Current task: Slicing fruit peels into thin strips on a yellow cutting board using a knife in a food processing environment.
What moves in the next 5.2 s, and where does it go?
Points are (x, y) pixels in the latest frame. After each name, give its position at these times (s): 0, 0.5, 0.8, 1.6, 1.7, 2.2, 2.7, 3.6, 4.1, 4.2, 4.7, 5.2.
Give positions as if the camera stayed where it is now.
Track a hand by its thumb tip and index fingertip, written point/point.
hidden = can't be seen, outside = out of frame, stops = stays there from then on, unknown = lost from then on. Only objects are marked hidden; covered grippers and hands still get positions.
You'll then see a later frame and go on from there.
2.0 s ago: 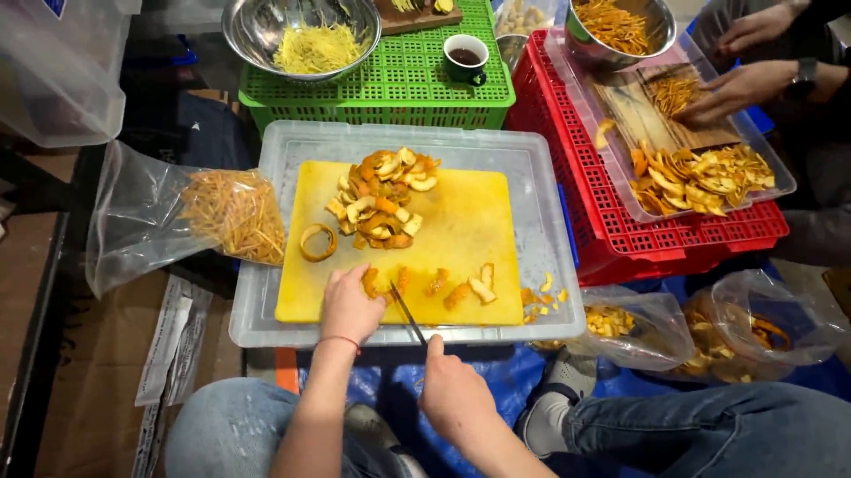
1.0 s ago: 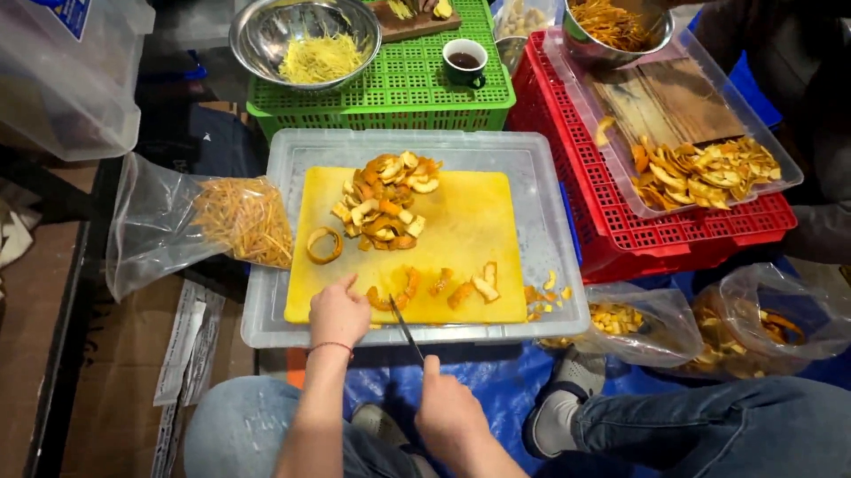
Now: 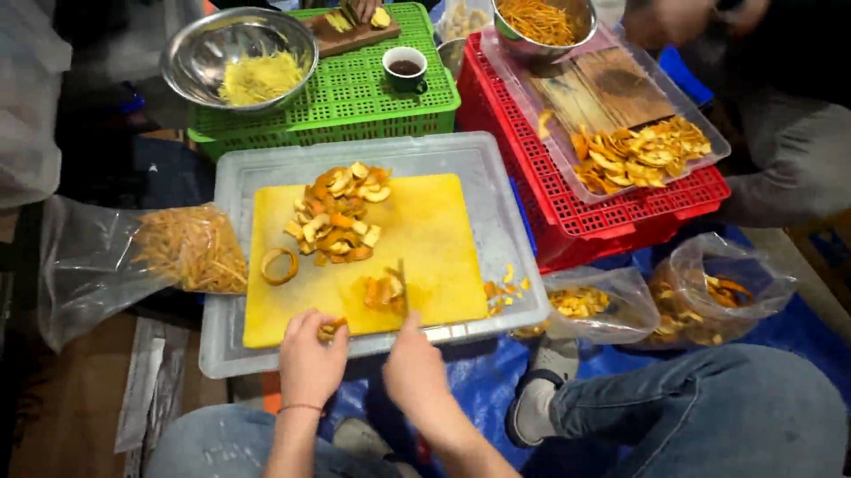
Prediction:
kitchen knife with red handle: (403, 295) (388, 306) (361, 292) (508, 325) (510, 326) (502, 326) (485, 314) (479, 316) (503, 309) (506, 312) (504, 315) (501, 317)
small orange peel piece: (331, 328) (262, 292) (262, 283) (462, 280) (463, 276) (465, 296) (461, 294) (462, 295) (460, 294) (461, 295) (449, 299) hidden
curved orange peel strip: (382, 299) (339, 291) (320, 280) hidden hidden hidden hidden hidden hidden hidden hidden hidden
pale peel piece: (394, 287) (359, 267) (362, 265) hidden hidden hidden hidden hidden hidden hidden hidden hidden
left hand: (342, 329)/(337, 324) (267, 302)/(270, 291) (286, 284)/(261, 262) (465, 284)/(453, 275) (461, 283)/(452, 272) (457, 292)/(452, 268) (454, 295)/(457, 272) (456, 295)/(448, 287) (456, 296)/(447, 286) (455, 295)/(448, 286) (441, 306)/(438, 306) (284, 282)/(290, 268)
right hand: (403, 362)/(414, 319) (416, 312)/(417, 314) (389, 286)/(391, 285) (519, 367)/(522, 369) (523, 372)/(525, 373) (522, 379)/(520, 375) (514, 377)/(502, 362) (502, 382)/(491, 369) (512, 355)/(508, 348) (515, 350)/(514, 350) (511, 353)/(511, 358) (508, 358)/(508, 364)

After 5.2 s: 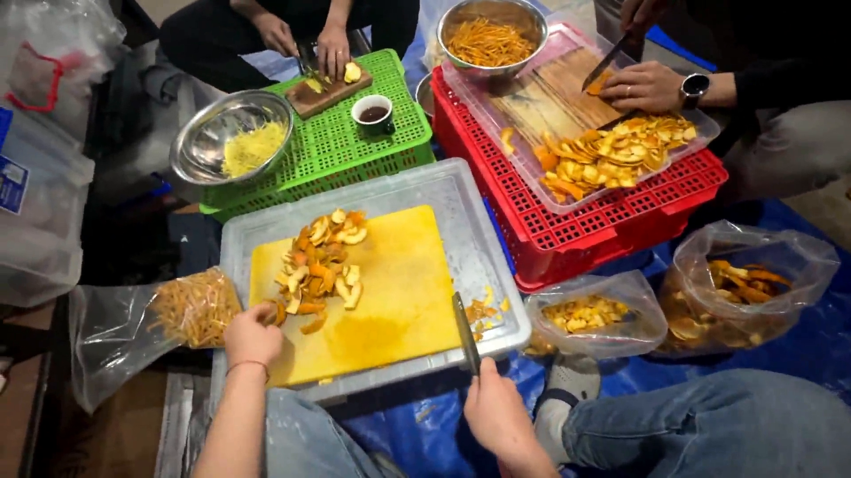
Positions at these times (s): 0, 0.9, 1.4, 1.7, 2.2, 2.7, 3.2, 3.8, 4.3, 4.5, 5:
kitchen knife with red handle: (468, 340) (468, 349) (451, 360) (450, 359) (454, 361) (444, 366) (421, 358) (424, 350) (414, 357) (417, 353) (415, 346)
ring-shaped orange peel: (270, 313) (397, 312) (383, 309) (373, 314) (386, 317) (377, 312) (385, 322) (380, 329) stops
left hand: (271, 327)/(278, 312) (400, 339)/(406, 328) (373, 326)/(386, 315) (394, 329)/(370, 347) (386, 334)/(384, 337) (375, 334)/(373, 315) (395, 347)/(399, 342) (362, 356)/(375, 320) (379, 352)/(380, 356) stops
right hand: (476, 381)/(479, 388) (475, 385)/(482, 387) (464, 398)/(469, 408) (463, 401)/(473, 413) (466, 403)/(477, 407) (460, 410)/(469, 417) (448, 409)/(453, 410) (458, 395)/(462, 393) (459, 401)/(457, 397) (462, 399)/(457, 391) (467, 386)/(462, 377)

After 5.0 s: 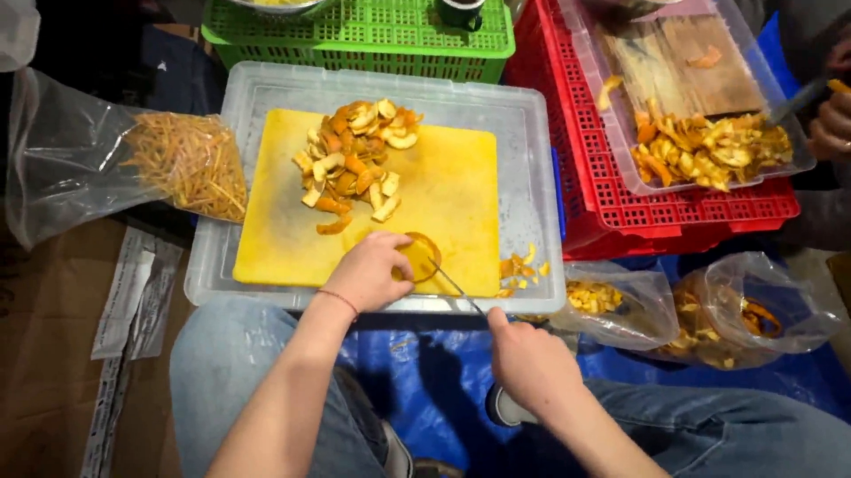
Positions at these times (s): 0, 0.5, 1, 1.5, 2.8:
kitchen knife with red handle: (459, 289) (461, 290) (459, 285) (463, 299) (461, 310)
ring-shaped orange peel: (418, 258) (418, 256) (420, 254) (421, 236) (428, 263)
left hand: (411, 283)/(411, 286) (414, 287)/(413, 291) (413, 289)/(413, 296) (361, 207)/(359, 198) (429, 292)/(427, 266)
right hand: (510, 348)/(502, 337) (516, 346)/(503, 336) (512, 336)/(499, 328) (487, 341)/(486, 333) (493, 371)/(490, 361)

